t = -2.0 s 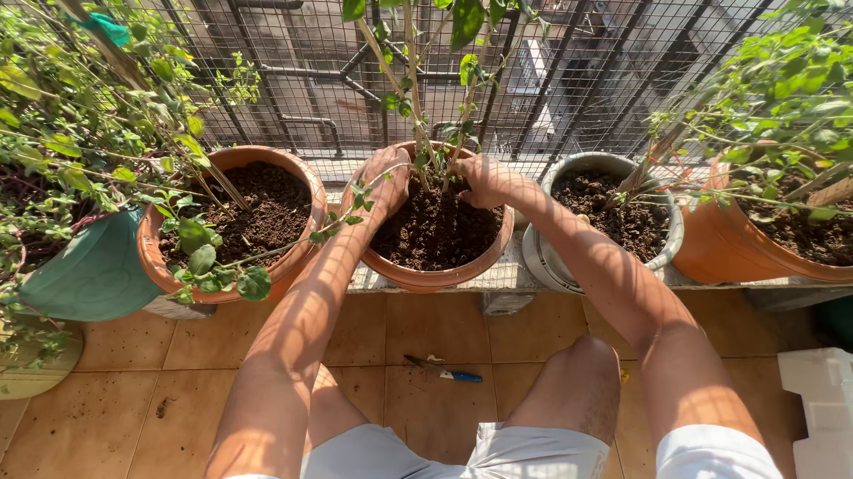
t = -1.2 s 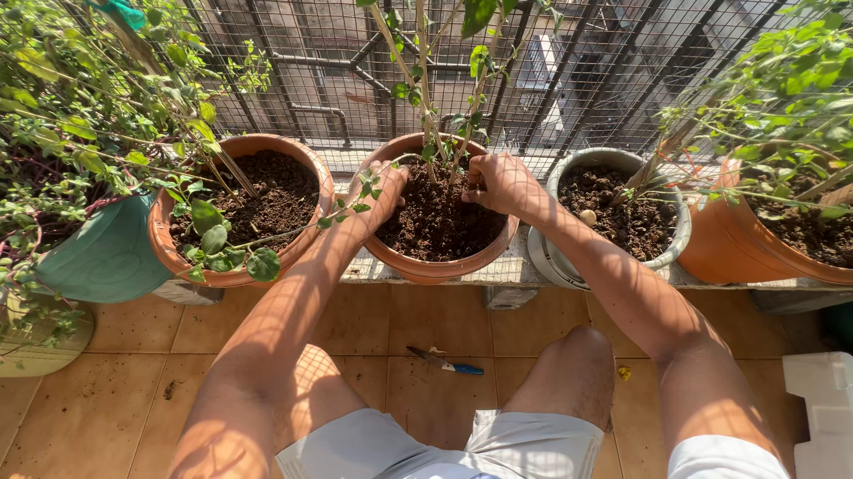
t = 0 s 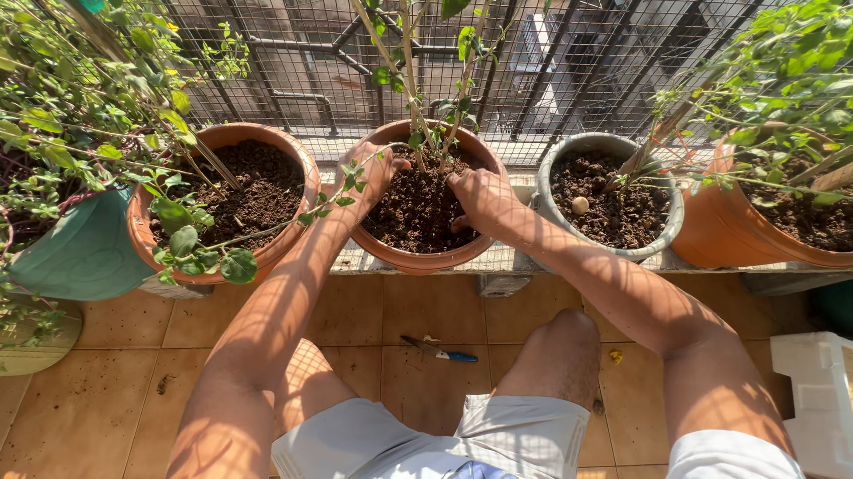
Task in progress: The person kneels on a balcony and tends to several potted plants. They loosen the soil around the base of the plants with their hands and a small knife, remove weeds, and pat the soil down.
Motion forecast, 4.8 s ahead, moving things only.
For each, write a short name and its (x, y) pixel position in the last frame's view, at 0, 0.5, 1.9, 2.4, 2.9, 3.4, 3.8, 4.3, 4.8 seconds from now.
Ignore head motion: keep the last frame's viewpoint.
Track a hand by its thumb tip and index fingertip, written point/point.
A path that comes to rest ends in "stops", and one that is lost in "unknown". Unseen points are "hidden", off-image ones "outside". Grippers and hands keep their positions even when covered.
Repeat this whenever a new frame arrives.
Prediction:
left hand: (404, 159)/(386, 169) (393, 165)/(387, 155) (399, 208)/(397, 188) (397, 169)/(404, 157) (388, 198)/(388, 190) (402, 211)/(402, 200) (404, 207)/(405, 194) (442, 205)/(435, 173) (319, 225)/(317, 239)
right hand: (455, 222)/(462, 183) (470, 150)/(464, 147) (441, 238)/(423, 233) (447, 156)/(440, 141) (468, 167)/(482, 154) (447, 189)/(452, 181) (444, 188)/(454, 183) (443, 189)/(443, 187) (454, 190)/(456, 184)

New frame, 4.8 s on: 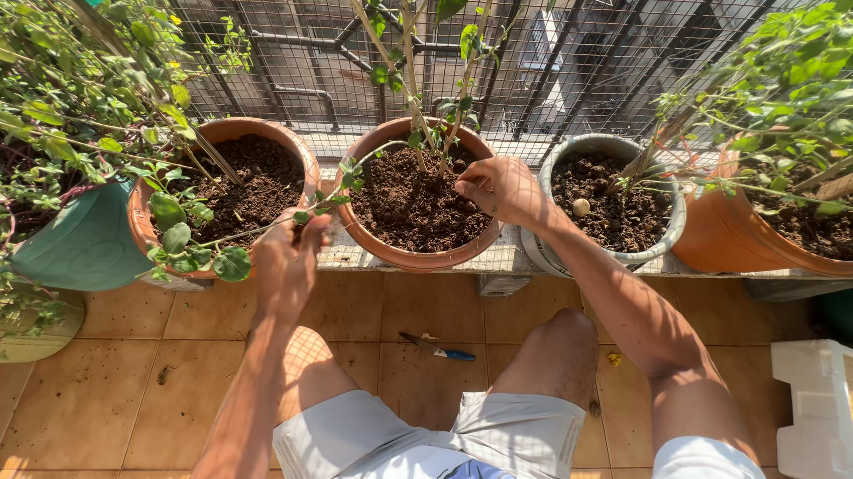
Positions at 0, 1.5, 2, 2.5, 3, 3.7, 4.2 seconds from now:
left hand: (322, 220)/(319, 234) (395, 219)/(380, 197) (391, 224)/(382, 218) (379, 207)/(370, 190) (405, 244)/(394, 174) (405, 221)/(389, 182) (375, 171)/(385, 165)
right hand: (458, 188)/(460, 182) (451, 329)/(464, 318) (483, 204)/(492, 179) (533, 245)/(531, 238) (440, 250)/(472, 179) (439, 222)/(459, 189) (447, 167)/(454, 161)

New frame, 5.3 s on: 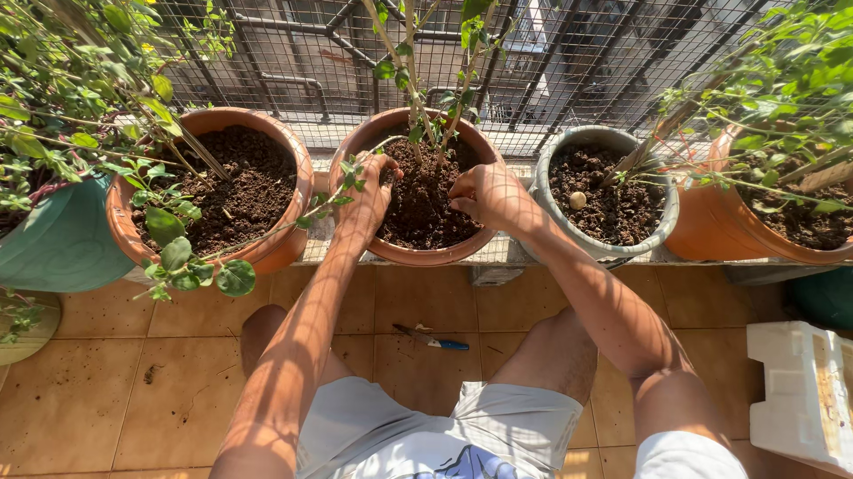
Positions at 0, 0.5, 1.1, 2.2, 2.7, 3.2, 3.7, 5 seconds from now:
right hand: (452, 205)/(449, 194) (424, 181)/(422, 172) (463, 204)/(479, 172) (457, 177)/(463, 144) (453, 196)/(467, 147) (474, 137)/(460, 128) (473, 146)/(463, 127) (455, 217)/(459, 209)

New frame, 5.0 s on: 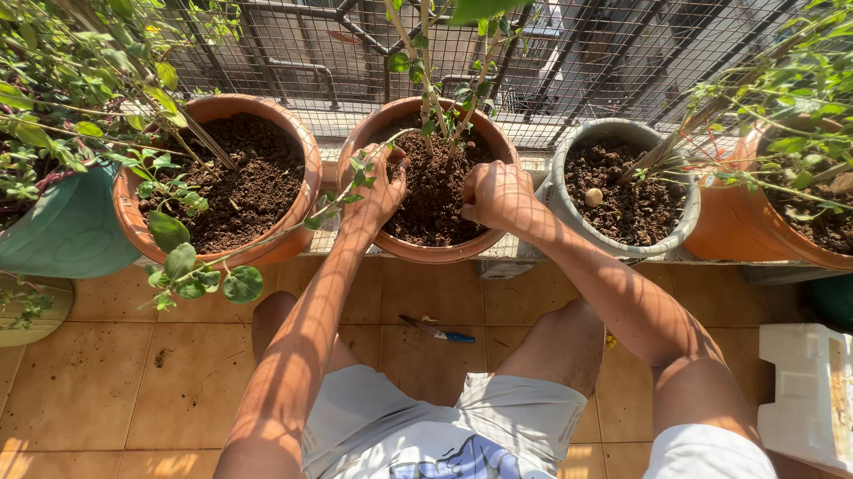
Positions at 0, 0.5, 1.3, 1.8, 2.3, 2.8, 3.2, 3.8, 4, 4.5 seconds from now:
left hand: (398, 171)/(393, 154) (338, 132)/(364, 137) (355, 140)/(364, 126) (335, 138)/(363, 128) (348, 136)/(360, 128) (335, 133)/(362, 130) (333, 133)/(360, 128) (331, 133)/(361, 137) (338, 133)/(363, 136) (344, 134)/(366, 138)
right hand: (464, 209)/(468, 202) (476, 201)/(474, 197) (401, 239)/(394, 215) (382, 158)/(382, 132) (366, 191)/(372, 180) (400, 210)/(403, 206) (364, 162)/(370, 148) (423, 226)/(410, 210) (449, 190)/(423, 174) (388, 190)/(389, 176)

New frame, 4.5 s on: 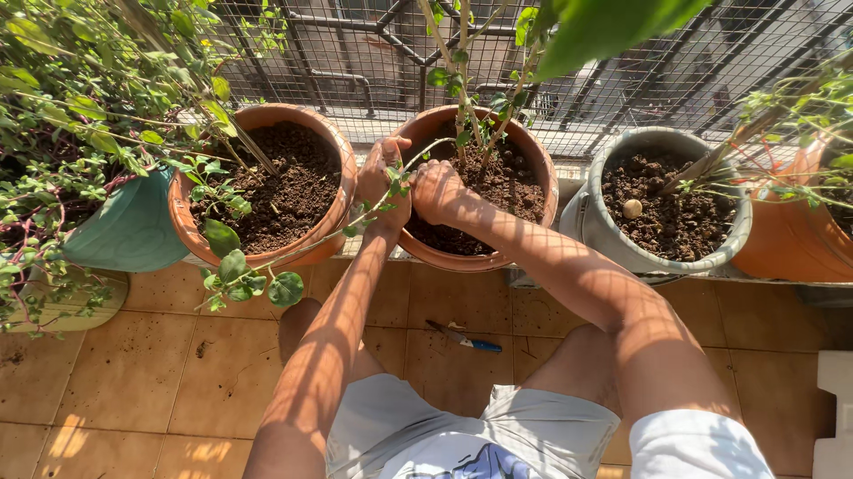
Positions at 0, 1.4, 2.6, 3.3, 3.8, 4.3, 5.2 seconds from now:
left hand: (385, 144)/(405, 148) (379, 144)/(403, 146) (383, 162)/(395, 166) (376, 143)/(401, 149) (383, 144)/(406, 153) stops
right hand: (423, 197)/(425, 184) (403, 147)/(417, 142) (410, 167)/(417, 161) (450, 184)/(450, 176) (522, 267)/(503, 244) (468, 240)/(455, 217) (528, 235)/(546, 239)

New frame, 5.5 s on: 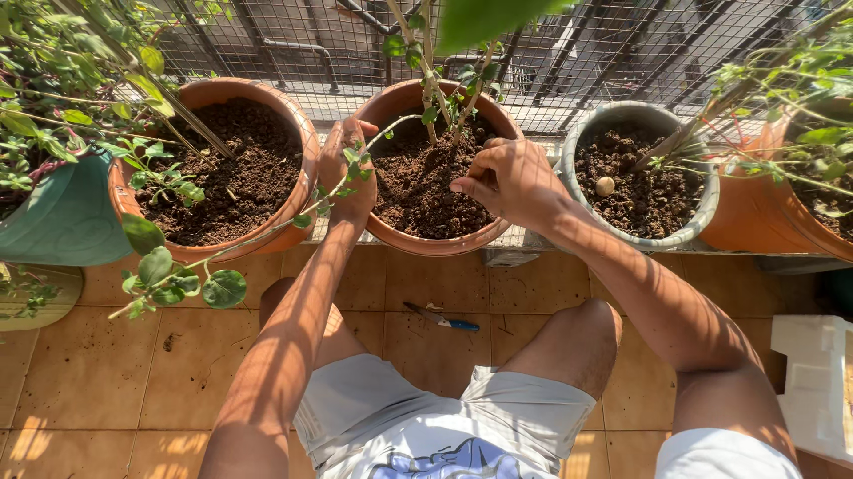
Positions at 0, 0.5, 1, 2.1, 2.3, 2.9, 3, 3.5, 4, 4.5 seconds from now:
left hand: (351, 122)/(372, 136) (350, 121)/(372, 135) (347, 122)/(372, 134) (416, 168)/(397, 134) (417, 157)/(396, 133) (443, 178)/(436, 151) (452, 185)/(452, 157) (435, 210)/(432, 193) (417, 182)/(419, 170) (418, 180)/(417, 168)
right hand: (454, 186)/(480, 187) (451, 181)/(485, 169) (448, 238)/(487, 178) (479, 165)/(500, 126) (497, 124)/(498, 112) (472, 182)/(456, 168) (490, 160)/(474, 143) (455, 210)/(450, 180) (467, 175)/(456, 145) (461, 165)/(452, 120)

